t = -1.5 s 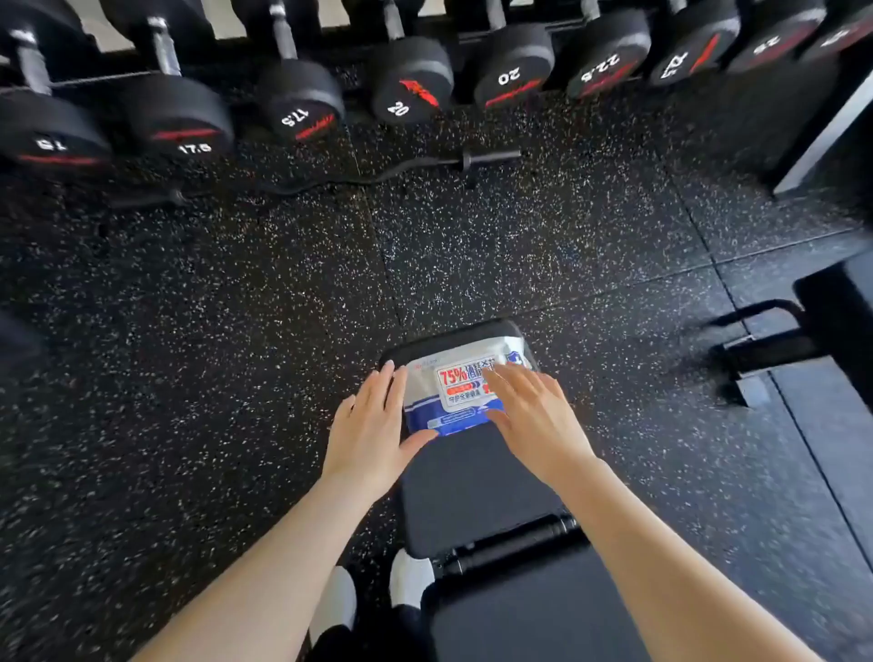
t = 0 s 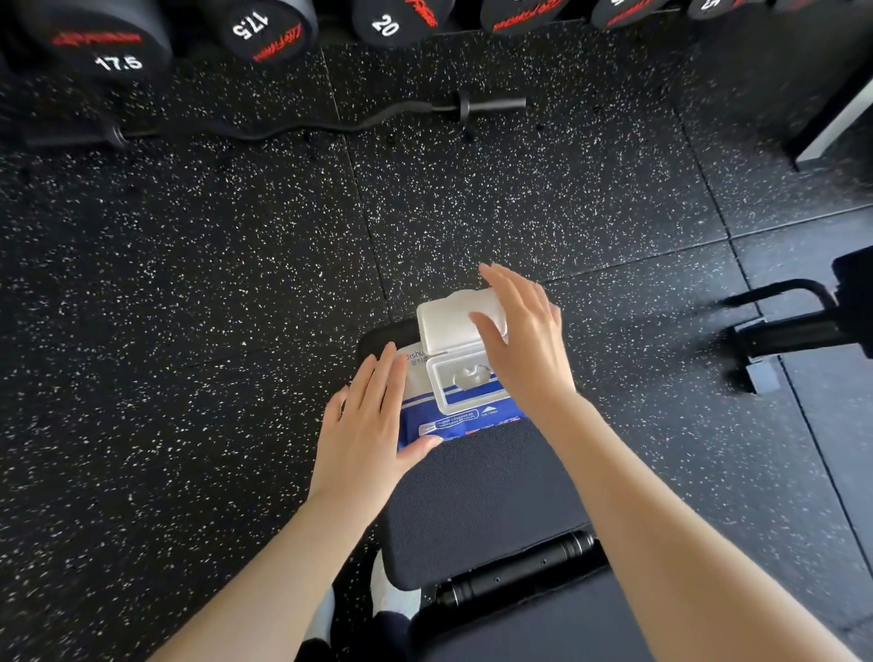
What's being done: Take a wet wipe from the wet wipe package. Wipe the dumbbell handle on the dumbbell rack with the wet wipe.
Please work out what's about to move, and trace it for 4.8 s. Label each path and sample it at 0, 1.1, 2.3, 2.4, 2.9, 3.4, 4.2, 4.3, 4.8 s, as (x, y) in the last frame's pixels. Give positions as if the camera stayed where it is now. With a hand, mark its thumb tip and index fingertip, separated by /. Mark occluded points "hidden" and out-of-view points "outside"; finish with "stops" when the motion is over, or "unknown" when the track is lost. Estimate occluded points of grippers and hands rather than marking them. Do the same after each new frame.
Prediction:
blue and white wet wipe package with flip lid: (461, 384) (471, 391) (493, 400) (501, 433) (501, 433) hidden hidden hidden hidden
white wet wipe: hidden (487, 370) (560, 475) (564, 475) hidden hidden hidden hidden hidden
left hand: (433, 437)/(393, 359) (438, 437)/(397, 357) (487, 397)/(483, 382) (503, 370)/(511, 372) unknown
right hand: (478, 311)/(482, 267) (525, 344)/(525, 347) (576, 401)/(580, 414) (588, 382)/(592, 402) unknown

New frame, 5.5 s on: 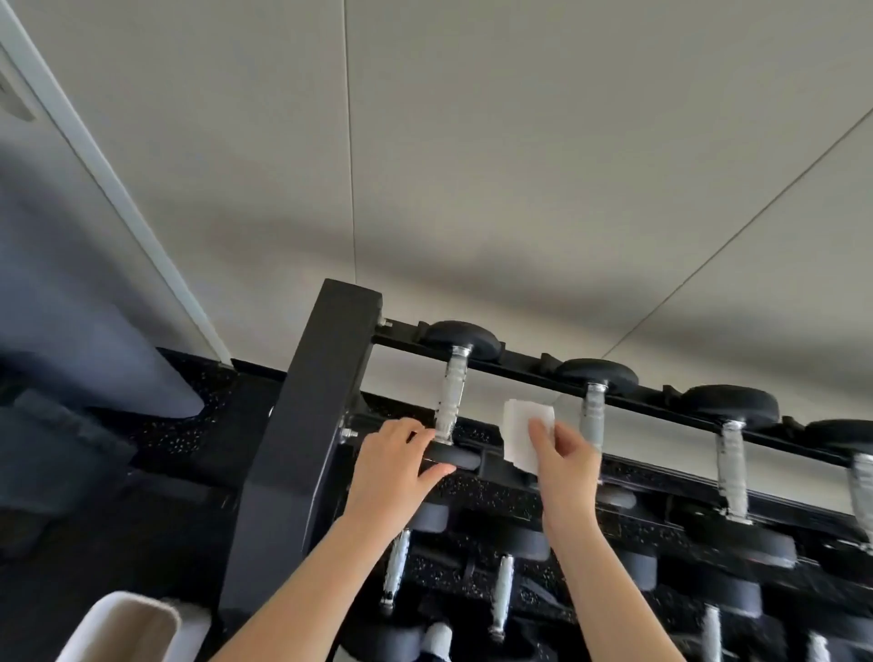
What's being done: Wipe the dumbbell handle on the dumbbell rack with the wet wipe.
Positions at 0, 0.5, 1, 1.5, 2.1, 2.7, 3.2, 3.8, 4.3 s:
white wet wipe: (524, 433) (466, 368) (465, 363) (449, 431) (473, 366) (463, 427) (441, 424) (452, 378) (432, 417)
left hand: (447, 472)/(431, 441) (437, 450)/(435, 438) stops
right hand: (532, 420)/(526, 441) (460, 360)/(463, 356) (460, 352)/(462, 350) (449, 438)/(443, 433) (469, 359)/(469, 358) (457, 423)/(460, 423) (435, 428)/(424, 422) (439, 365)/(440, 370) (418, 412)/(421, 415)

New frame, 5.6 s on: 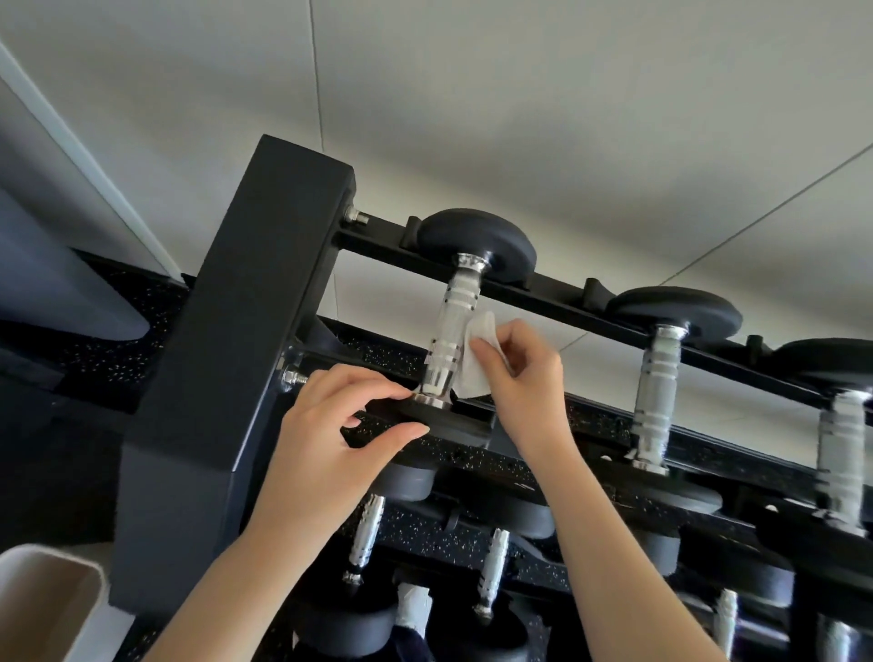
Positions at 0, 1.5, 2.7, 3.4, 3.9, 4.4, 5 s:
white wet wipe: (477, 354) (668, 391) (691, 353) (665, 377) (686, 447) (640, 450) (641, 442)
left hand: (423, 426)/(420, 395) (704, 494)/(668, 469) (693, 494)/(660, 467) (688, 495)/(663, 467) (683, 492)/(651, 466) (674, 492)/(647, 462) (666, 488)/(638, 457)
right hand: (475, 341)/(480, 357) (647, 387)/(654, 380) (686, 337)/(694, 351) (672, 362)/(664, 368) (674, 443)/(684, 452) (636, 444)/(631, 441) (627, 436)/(624, 450)

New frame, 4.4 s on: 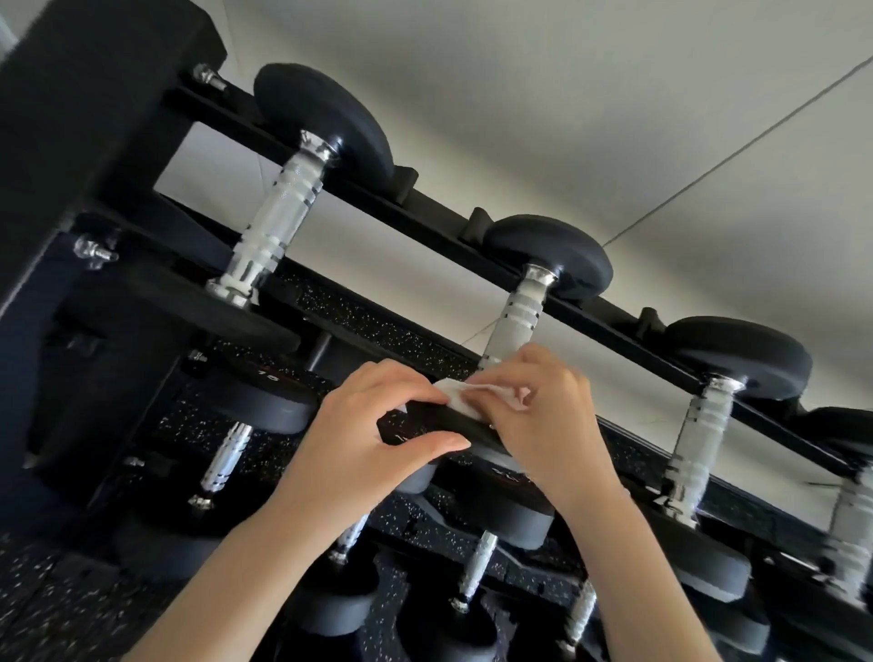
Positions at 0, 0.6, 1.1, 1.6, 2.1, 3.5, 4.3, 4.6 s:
white wet wipe: (471, 396) (476, 389) (496, 304) (543, 294) (591, 408) (731, 408) (702, 501) (720, 443)
left hand: (466, 436)/(458, 404) (459, 430)/(453, 398) (458, 428)/(448, 403) (459, 432)/(451, 404) (541, 471)/(514, 424) (736, 592)/(708, 537) (732, 588)/(705, 530) (730, 586)/(707, 532)
right hand: (469, 390)/(462, 385) (465, 381)/(457, 395) (504, 295)/(504, 307) (551, 285)/(553, 291) (602, 386)/(604, 395) (726, 398)/(740, 399) (691, 493)/(704, 500) (718, 435)/(720, 436)

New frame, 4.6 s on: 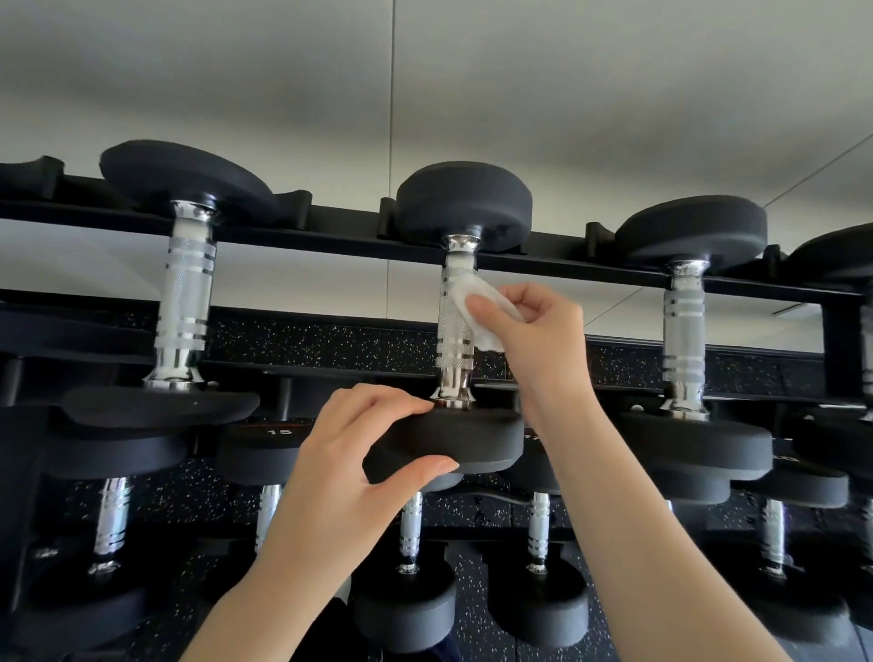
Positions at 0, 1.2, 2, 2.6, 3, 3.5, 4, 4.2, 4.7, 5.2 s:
white wet wipe: (479, 308) (475, 363) (441, 374) (428, 356) (435, 256) (468, 302) (608, 382) (755, 387) (746, 291) (691, 265)
left hand: (449, 457)/(439, 408) (453, 459)/(440, 409) (443, 460)/(431, 405) (434, 458)/(420, 407) (436, 459)/(421, 412) (435, 460)/(425, 412) (525, 469)/(492, 411) (663, 485)/(620, 421) (750, 475)/(695, 422) (745, 471)/(697, 421)
right hand: (468, 301)/(481, 301) (470, 350)/(477, 352) (430, 377)/(429, 378) (407, 349)/(419, 350) (431, 240)/(446, 262) (451, 288)/(462, 285) (604, 357)/(613, 359) (767, 368)/(775, 375) (754, 290)/(746, 286) (691, 260)/(696, 256)

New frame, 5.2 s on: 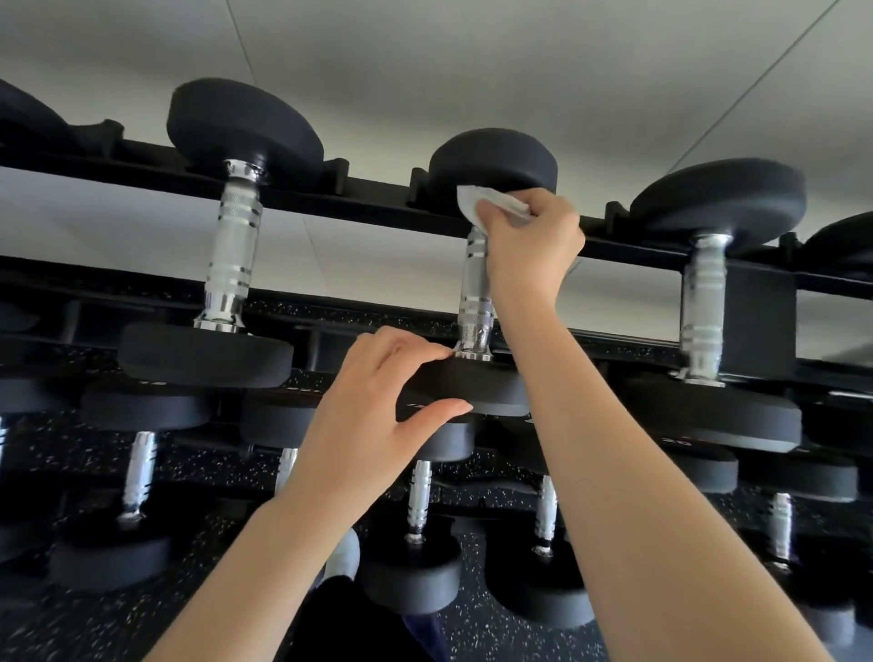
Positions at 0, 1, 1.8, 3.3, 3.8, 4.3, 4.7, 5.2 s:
white wet wipe: (488, 206) (496, 329) (503, 236) (452, 327) (447, 293) (466, 208) (479, 291) (730, 311)
left hand: (467, 397)/(452, 354) (464, 394)/(449, 354) (461, 394)/(452, 353) (453, 394)/(444, 347) (451, 396)/(443, 351) (451, 396)/(442, 352) (456, 395)/(446, 352) (669, 395)/(616, 347)
right hand: (485, 199)/(494, 197) (484, 327)/(498, 342) (504, 223)/(490, 231) (444, 324)/(444, 329) (439, 277)/(449, 283) (463, 203)/(477, 212) (462, 284)/(470, 283) (719, 286)/(721, 299)

